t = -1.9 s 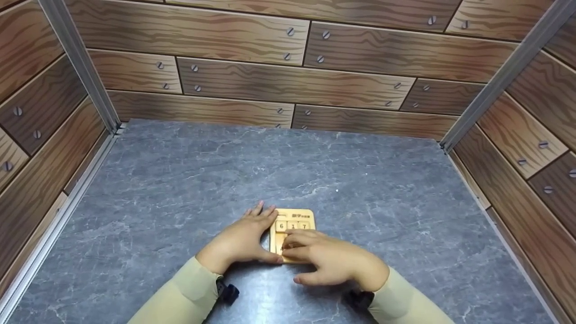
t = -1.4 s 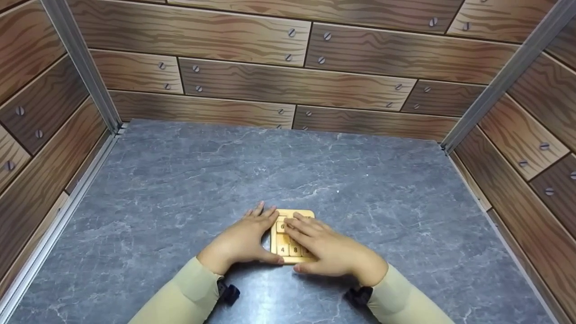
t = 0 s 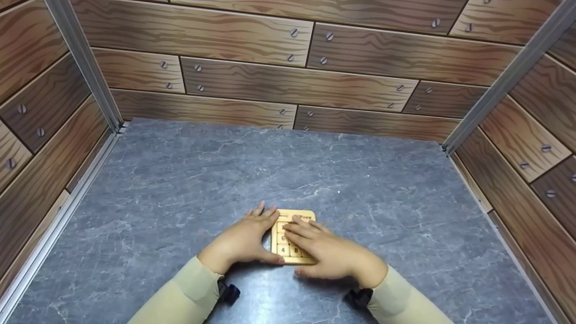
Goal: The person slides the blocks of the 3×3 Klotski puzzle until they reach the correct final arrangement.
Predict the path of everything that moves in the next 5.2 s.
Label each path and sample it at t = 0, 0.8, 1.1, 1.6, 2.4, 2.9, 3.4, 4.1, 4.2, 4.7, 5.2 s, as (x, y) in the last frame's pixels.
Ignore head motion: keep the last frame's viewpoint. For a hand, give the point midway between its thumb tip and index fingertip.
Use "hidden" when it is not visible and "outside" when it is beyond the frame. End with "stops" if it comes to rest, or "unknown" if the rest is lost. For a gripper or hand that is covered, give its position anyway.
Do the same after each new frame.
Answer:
wooden tile numbered 3: hidden (308, 251) (308, 251) (308, 251) (307, 243) (306, 238) (306, 238) (306, 238) (306, 238) (306, 238) hidden
wooden tile numbered 5: hidden (294, 238) (294, 238) (294, 238) (294, 238) (294, 238) (294, 238) (294, 238) (295, 239) (295, 250) (295, 250)
right hand: (298, 252) (309, 247) (316, 252) (316, 246) (317, 266) (308, 271) (312, 270) (309, 263) (306, 260) (306, 267) (306, 255)

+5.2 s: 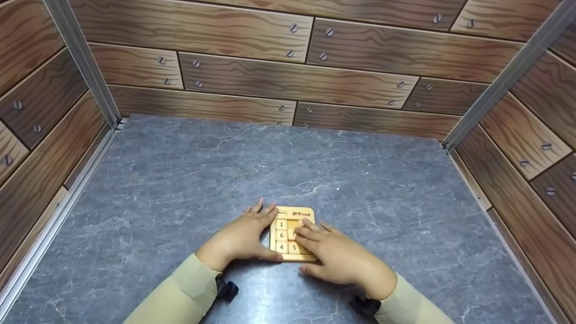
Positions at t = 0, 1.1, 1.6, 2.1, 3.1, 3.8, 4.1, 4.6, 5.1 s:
wooden tile numbered 6: (282, 235) (282, 235) (282, 235) (282, 235) (282, 235) (282, 235) (294, 235) stops
wooden tile numbered 7: (293, 235) (294, 236) (294, 236) (294, 236) (305, 236) (305, 236) (305, 236) (306, 236) hidden
right hand: (305, 253) (309, 248) (315, 256) (313, 247) (312, 257) (295, 259) (303, 258) (295, 271) unknown

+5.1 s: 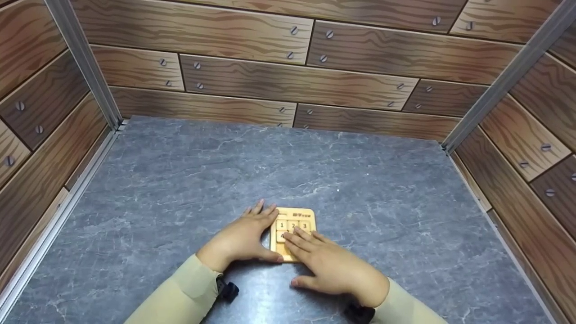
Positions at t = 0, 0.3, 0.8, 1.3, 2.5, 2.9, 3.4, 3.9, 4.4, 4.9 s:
wooden tile numbered 5: (294, 248) (294, 248) (284, 247) stops
wooden tile numbered 6: (294, 236) (294, 236) (294, 236) (294, 236) (294, 236) (294, 236) (294, 237) (304, 237) stops
wooden tile numbered 7: hidden hidden hidden hidden (305, 236) (306, 245) (306, 247) (306, 248) hidden hidden
wooden tile numbered 8: (302, 248) (302, 248) (302, 248) (302, 248) (302, 248) (302, 248) (302, 248) (302, 248) (295, 248) (294, 237)

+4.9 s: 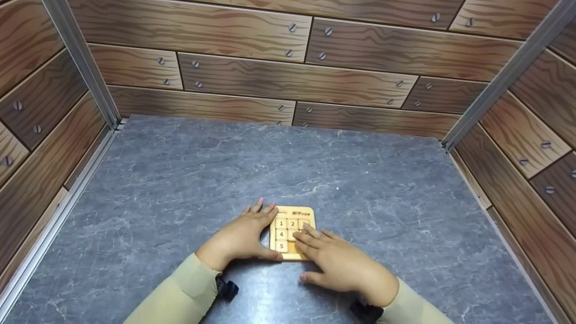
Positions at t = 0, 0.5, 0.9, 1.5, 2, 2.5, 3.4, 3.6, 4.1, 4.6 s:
wooden tile numbered 4: (282, 234) (282, 234) (282, 234) (281, 236) (282, 246) stops
wooden tile numbered 5: (282, 246) (282, 246) (294, 246) hidden hidden (294, 246) (294, 245) (294, 243) (293, 235) (293, 235)
wooden tile numbered 8: (293, 235) (293, 234) (293, 234) hidden hidden (293, 235) (281, 235) stops
right hand: (305, 261) (296, 271) (305, 270) (294, 265) (298, 268) (304, 250) (304, 263) (305, 262) (311, 256) (312, 263)

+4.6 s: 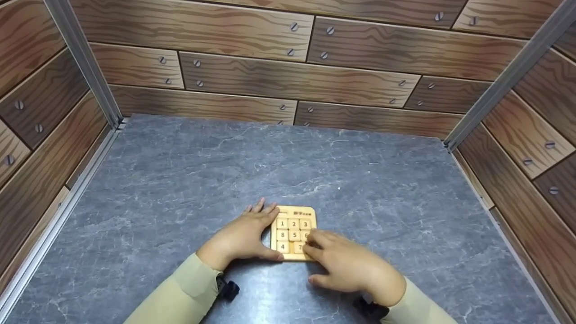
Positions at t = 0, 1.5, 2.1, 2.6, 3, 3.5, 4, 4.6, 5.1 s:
wooden tile numbered 4: (283, 247) (283, 247) (283, 247) (283, 247) (282, 246) (283, 235) stops
wooden tile numbered 7: (301, 247) (295, 247) (295, 247) (295, 247) (295, 247) (295, 247) (295, 247) (284, 246) (283, 246)
wooden tile numbered 8: (283, 235) (283, 235) (283, 235) (294, 234) stops
right hand: (313, 263) (312, 254) (305, 255) (305, 257) (299, 265) (297, 257) (306, 263) (300, 266) (308, 261)

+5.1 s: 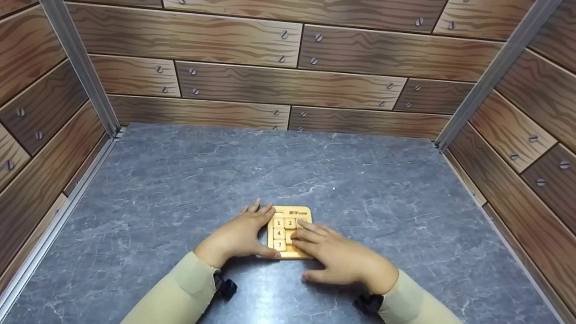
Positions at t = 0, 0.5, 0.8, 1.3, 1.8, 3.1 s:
wooden tile numbered 5: hidden (302, 234) (302, 234) (290, 233) stops
right hand: (304, 259) (316, 251) (316, 251) (308, 255) (322, 259) (317, 258)

